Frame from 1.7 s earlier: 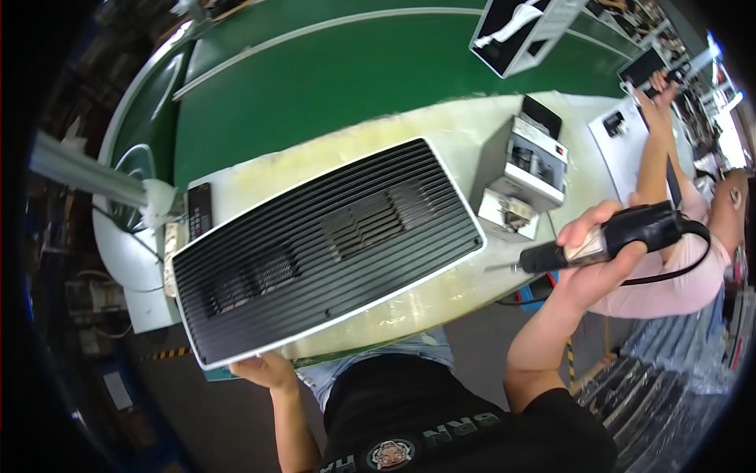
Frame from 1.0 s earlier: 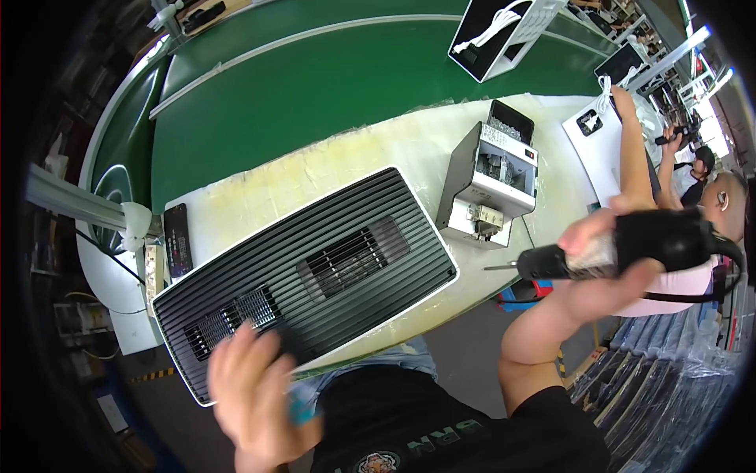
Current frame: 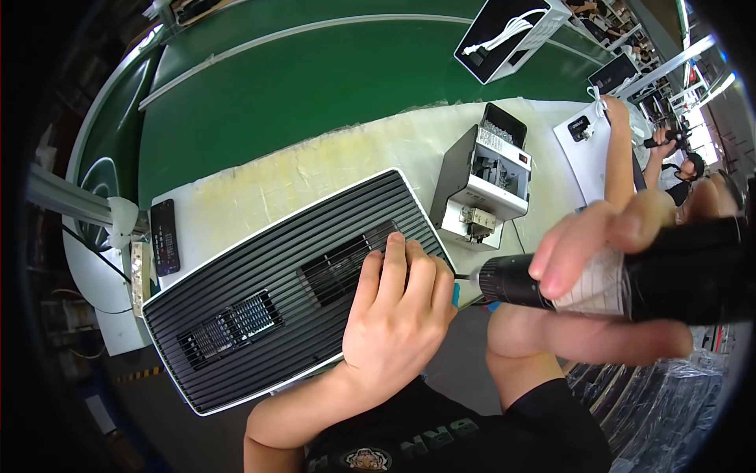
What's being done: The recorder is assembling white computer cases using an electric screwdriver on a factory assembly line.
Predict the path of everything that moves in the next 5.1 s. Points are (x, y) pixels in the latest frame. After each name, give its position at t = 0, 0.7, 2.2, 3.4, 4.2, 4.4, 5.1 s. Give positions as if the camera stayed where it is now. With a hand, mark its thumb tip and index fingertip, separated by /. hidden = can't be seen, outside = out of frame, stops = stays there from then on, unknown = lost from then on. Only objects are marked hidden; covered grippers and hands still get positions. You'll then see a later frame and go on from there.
white case with black ribbed panel: (298, 290) (295, 289) (282, 301) (270, 303) (228, 310) (228, 310) (320, 266)
black electric screwdriver: (614, 278) (555, 222) (548, 435) outside hidden (150, 468) (461, 304)
left hand: (437, 293)/(426, 262) (304, 364)/(267, 337) (306, 364)/(281, 333) (222, 394)/(204, 365) (225, 389)/(212, 367) (227, 392)/(210, 366) (209, 311)/(217, 290)
right hand: (711, 368)/(699, 181) (577, 231)/(575, 196) unknown

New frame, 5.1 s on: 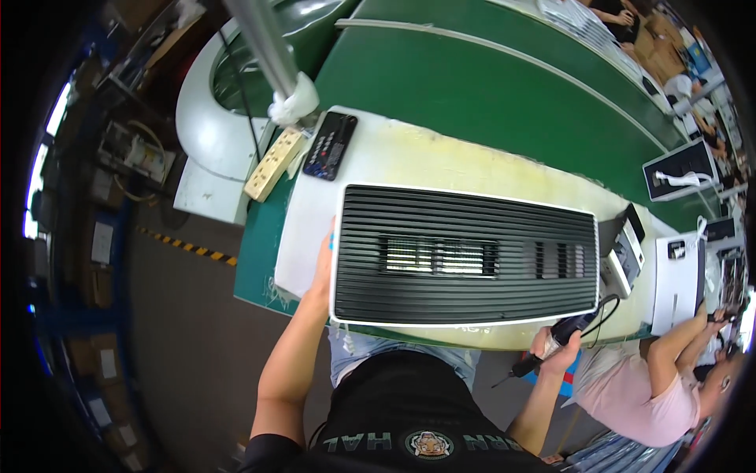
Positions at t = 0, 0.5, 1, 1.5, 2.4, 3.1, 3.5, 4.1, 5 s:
white case with black ribbed panel: (463, 255) (433, 265) (442, 285) (449, 298) (444, 297) (446, 293) (446, 294) (453, 296) (446, 294)
black electric screwdriver: (549, 343) (599, 328) (642, 325) (653, 310) (711, 261) (665, 305) (670, 309) (681, 234) (710, 203)
left hand: (347, 235)/(356, 222) (280, 272)/(291, 265) (286, 193)/(292, 198) (557, 276)/(562, 247) (558, 272)/(575, 254) (488, 263)/(502, 237) (461, 257)/(480, 234) (465, 253)/(484, 238) (411, 228)/(435, 213)
right hand: (584, 331)/(557, 313) (601, 349)/(584, 312) (660, 330)/(661, 295) (666, 319)/(682, 300) (734, 294)/(728, 209) (678, 312)/(682, 293) (690, 323)/(698, 283) unknown

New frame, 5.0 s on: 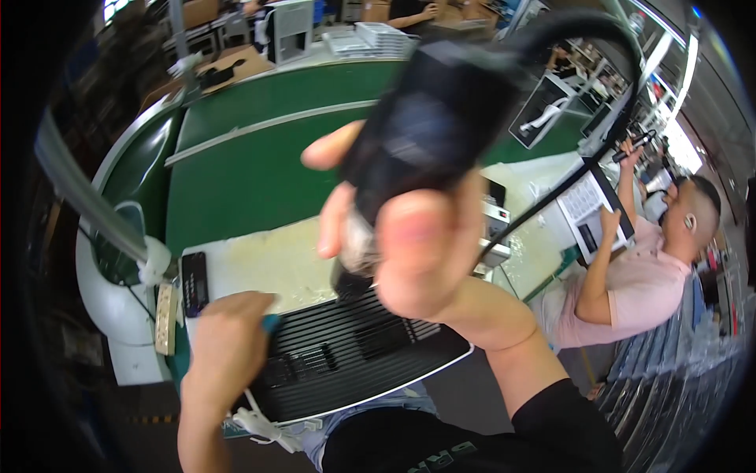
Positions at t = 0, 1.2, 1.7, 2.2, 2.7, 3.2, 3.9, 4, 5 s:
white case with black ribbed panel: (348, 352) (341, 329) (328, 355) (327, 368) (340, 319) (341, 314) (316, 361) (310, 362) (332, 337)
black electric screwdriver: (402, 166) (476, 275) (182, 297) (133, 324) (607, 219) (529, 250) (210, 320) (168, 338) (513, 251)
left hand: (257, 324)/(269, 303) (263, 374)/(243, 345) (276, 370)/(250, 341) (271, 372)/(251, 342) (249, 377)/(234, 344) (240, 377)/(227, 344) (272, 365)/(250, 338) (275, 366)/(253, 339) (240, 360)/(247, 347)

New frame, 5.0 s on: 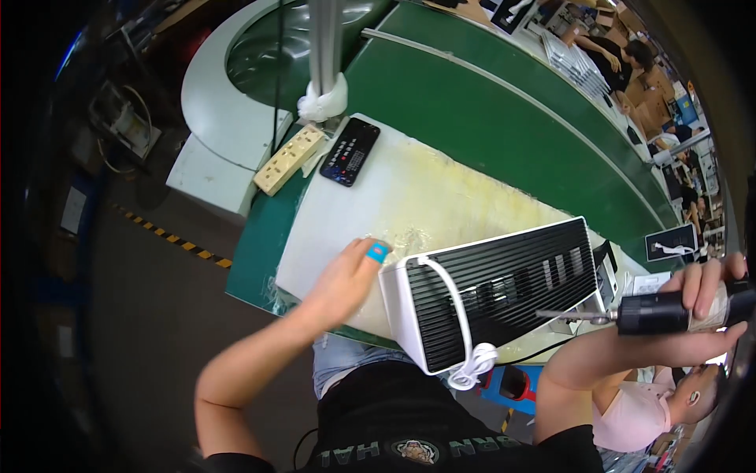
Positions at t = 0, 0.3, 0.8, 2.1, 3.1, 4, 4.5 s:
white case with black ribbed panel: (490, 293) (472, 284) (441, 277) (574, 121) stops
black electric screwdriver: (685, 310) (648, 320) (629, 326) (607, 271) (492, 223) (504, 217) (504, 217)
left hand: (379, 257)/(381, 247) (394, 267)/(386, 281) (378, 179)/(377, 187) (446, 199)/(456, 191) (439, 210)/(445, 205) (458, 204)/(457, 204) (456, 197)/(462, 202)
right hand: (731, 321)/(733, 252) (685, 316)/(686, 271) (656, 323)/(663, 290) (641, 274)/(639, 241) (507, 193)/(520, 180) (452, 193)/(454, 199) (452, 193)/(447, 199)

